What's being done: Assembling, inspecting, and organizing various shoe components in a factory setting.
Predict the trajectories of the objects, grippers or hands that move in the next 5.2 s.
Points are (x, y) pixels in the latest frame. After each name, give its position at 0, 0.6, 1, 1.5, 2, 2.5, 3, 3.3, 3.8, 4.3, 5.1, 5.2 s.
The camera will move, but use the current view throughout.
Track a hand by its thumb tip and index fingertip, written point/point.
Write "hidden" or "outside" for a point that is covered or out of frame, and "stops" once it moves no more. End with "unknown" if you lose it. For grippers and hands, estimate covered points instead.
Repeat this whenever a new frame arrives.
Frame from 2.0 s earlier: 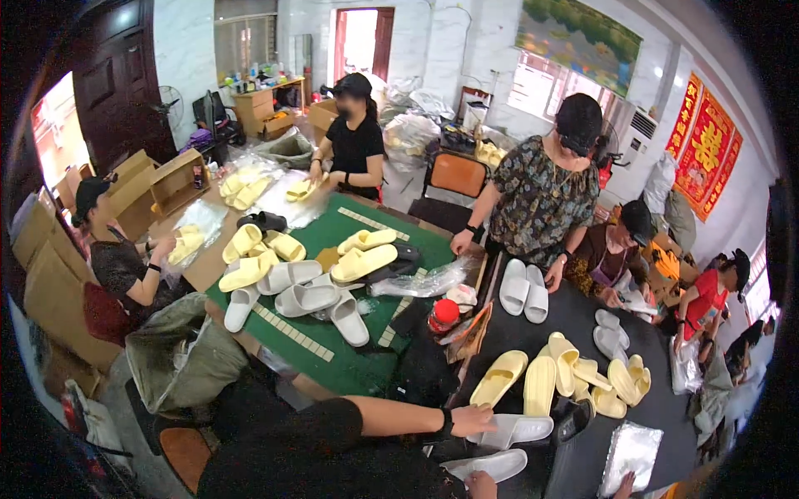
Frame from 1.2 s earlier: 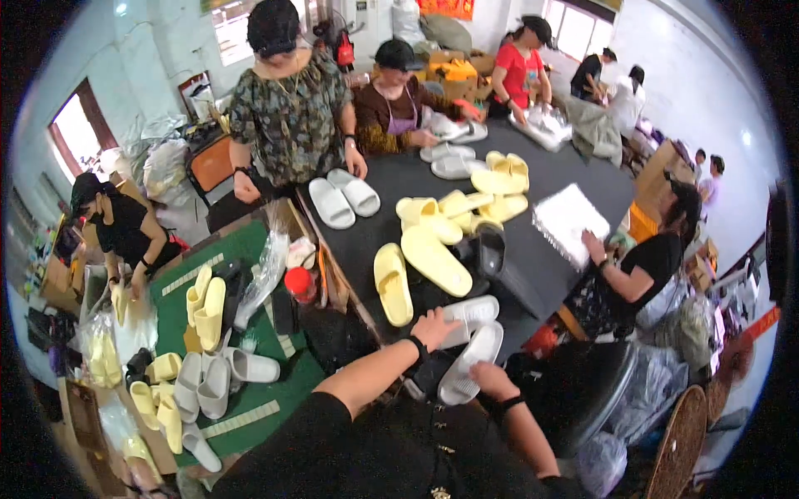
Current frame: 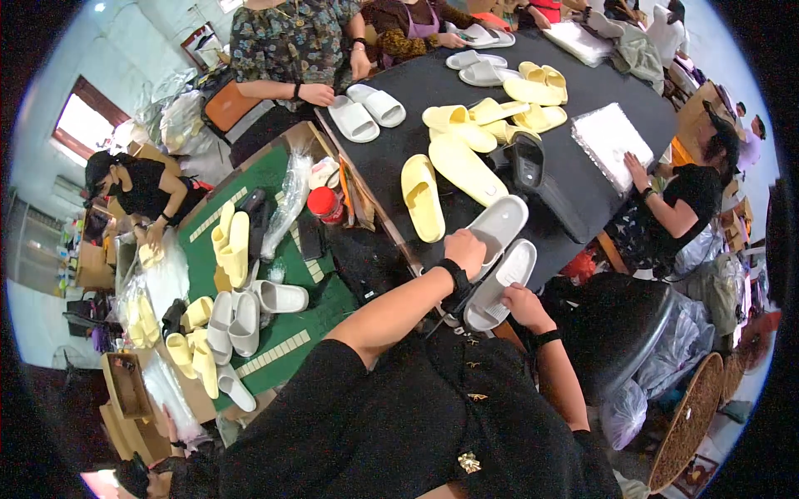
light grey slipper: (493, 233) (450, 257) (449, 249) (450, 258) (449, 259) (449, 261) (448, 262) (447, 262) (448, 262) (447, 263) (470, 284) (493, 273)
light grey slipper: (502, 284) (485, 275) (485, 275) (487, 277) (488, 275) (488, 275) (488, 276) (486, 276) (487, 276) (488, 277) (513, 283) (532, 235)
bunch of thin clear plastic ties: hidden (545, 240) (545, 217) hidden hidden hidden hidden hidden hidden hidden (569, 295) hidden
left hand: (474, 251)/(471, 250) (454, 258)/(451, 261) (470, 253)/(468, 251) (479, 261)/(478, 260) (460, 273)/(459, 270) (463, 273)/(461, 271) (461, 278)/(459, 274) (464, 278)/(462, 273) (462, 277)/(461, 272) (463, 277)/(462, 271) (494, 289)/(490, 280) (506, 243)/(497, 242)
right hand: (506, 300)/(508, 299) (546, 250)/(544, 253) (535, 234)/(532, 240) (503, 260)/(502, 259) (466, 271)/(467, 272) (468, 274)/(470, 273) (469, 277)/(471, 275) (468, 279)/(471, 276) (471, 280)/(473, 277) (472, 280)/(474, 277) (563, 292)/(553, 294) (580, 286)/(568, 289)

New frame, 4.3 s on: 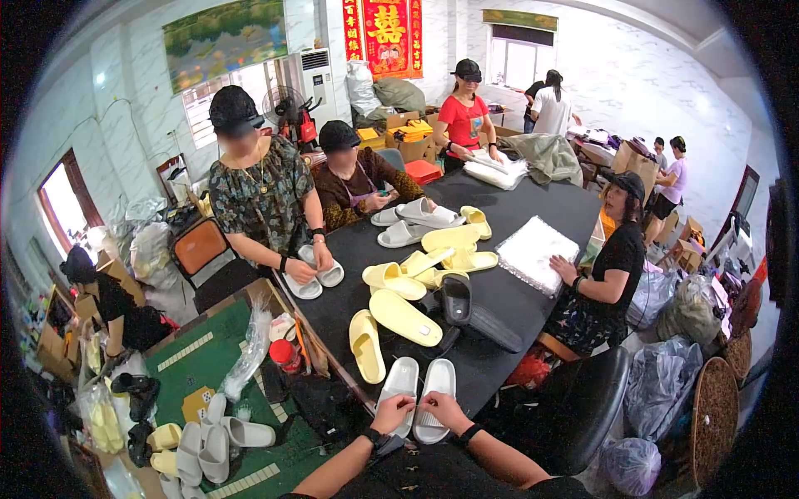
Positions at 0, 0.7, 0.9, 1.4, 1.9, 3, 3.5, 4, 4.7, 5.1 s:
light grey slipper: (397, 395) (422, 410) (437, 395) (254, 440) outside (175, 473) stops
light grey slipper: (436, 400) (460, 401) (461, 357) (225, 410) (211, 485) (193, 451) stops
yellow slipper: (367, 346) (367, 346) (367, 346) (367, 346) (367, 346) (367, 346) (406, 348) (442, 390) (426, 410) (432, 414)
yellow slipper: (406, 318) (406, 318) (406, 318) (406, 318) (406, 318) (411, 327) (446, 346) (421, 381) (398, 408) (396, 399)
bunch of thin clear plastic ties: hidden (516, 396) hidden hidden hidden hidden (473, 362) hidden hidden (458, 379)
left hand: (413, 405)/(412, 400) (444, 410)/(440, 404) (441, 369)/(435, 370) (234, 429)/(233, 429) (202, 497)/(187, 497) (282, 461)/(281, 457) (322, 418)/(321, 412) (374, 408)/(375, 398) (397, 413)/(387, 408) (383, 397)/(397, 402)
right hand: (422, 406)/(424, 404) (508, 395)/(500, 400) (522, 385)/(513, 391) (467, 370)/(461, 376) (439, 367)/(436, 374) (430, 343)/(429, 339) (490, 340)/(486, 332) (462, 367)/(456, 362) (442, 414)/(442, 407) (463, 395)/(463, 398)

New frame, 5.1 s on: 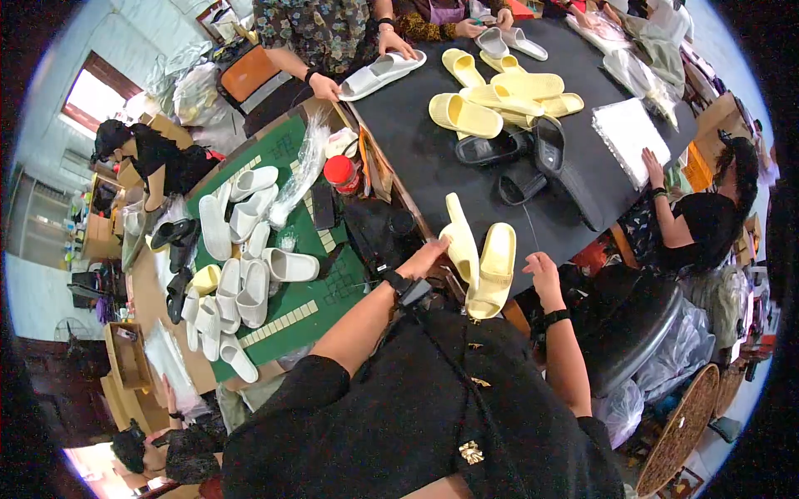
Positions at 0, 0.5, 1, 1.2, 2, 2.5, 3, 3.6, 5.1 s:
yellow slipper: (493, 269) (506, 263) (517, 257) (506, 254) (502, 261) (499, 256) (510, 260) (508, 262) (501, 252)
yellow slipper: (461, 242) (453, 255) (467, 232) (471, 224) (456, 238) (465, 235) (484, 232) (472, 235) (466, 236)
bunch of thin clear plastic ties: (531, 237) (507, 254) (503, 252) (502, 252) (495, 249) hidden hidden hidden (530, 182)
left hand: (448, 237)/(460, 245) (438, 255)/(447, 250) (469, 242)/(471, 215) (489, 270)/(488, 233) (442, 269)/(437, 264) (444, 262)/(429, 252) (495, 242)/(492, 236) (462, 225)/(460, 230) (485, 299)/(499, 288)
right hand: (532, 258)/(529, 261) (515, 272)/(520, 273) (526, 265)/(531, 263) (511, 264)/(517, 263) (507, 268)/(514, 270) (517, 248)/(525, 236) (504, 227)/(509, 218) (501, 232)/(500, 228) (552, 185)/(550, 183)

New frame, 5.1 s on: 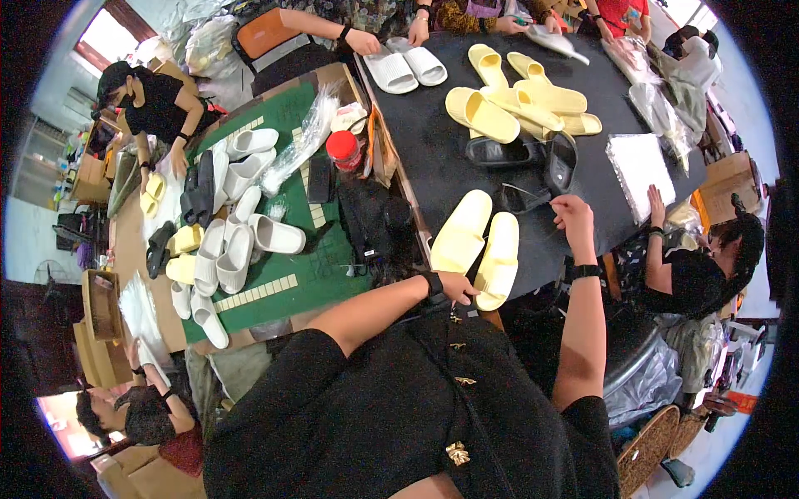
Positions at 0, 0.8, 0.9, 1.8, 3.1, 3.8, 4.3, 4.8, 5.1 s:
bunch of thin clear plastic ties: (537, 196) (520, 196) (518, 194) (481, 229) (478, 236) (475, 239) (479, 231) hidden hidden
left hand: (469, 302)/(483, 294) (458, 294)/(471, 280) (458, 292)/(470, 278) (428, 266)/(432, 262) (449, 285)/(448, 287) (457, 302)/(454, 305) (467, 293)/(465, 299) (457, 273)/(461, 278) (454, 261)/(457, 264)
right hand: (558, 204)/(556, 201) (546, 204)/(544, 203) (545, 204)/(543, 204) (494, 220)/(493, 217) (493, 246)/(492, 245) (487, 248)/(492, 248) (494, 240)/(497, 238) (466, 287)/(462, 277) (476, 272)/(475, 275)

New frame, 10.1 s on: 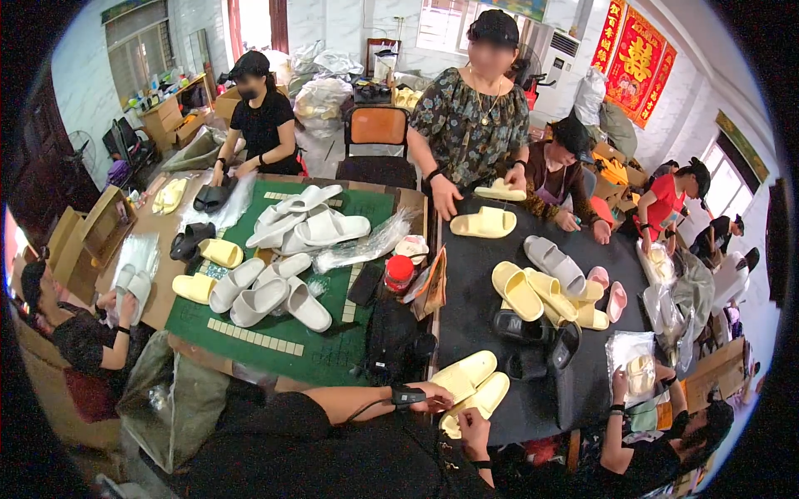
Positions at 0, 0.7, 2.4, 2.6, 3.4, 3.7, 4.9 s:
yellow slipper: (478, 402) (478, 404) (459, 288) (300, 269) (227, 253) stops
yellow slipper: (461, 378) (464, 375) (427, 309) (282, 295) (237, 231) stops
black slipper: (563, 346) (563, 346) (563, 346) (563, 346) (563, 346) (563, 346) (573, 312)
black slipper: (566, 395) (566, 395) (566, 395) (566, 395) (566, 395) (566, 395) (621, 318)
left hand: (451, 398)/(451, 402) (468, 421)/(466, 417) (435, 298)/(424, 298) (279, 295)/(272, 282) (364, 343)/(368, 338) (371, 344)/(374, 341) (404, 349)/(409, 345)
right hand: (461, 415)/(465, 415) (470, 408)/(470, 397) (509, 376)/(512, 371) (524, 393)/(517, 397) (506, 384)/(499, 386) (552, 378)/(549, 373) (620, 383)/(613, 376)

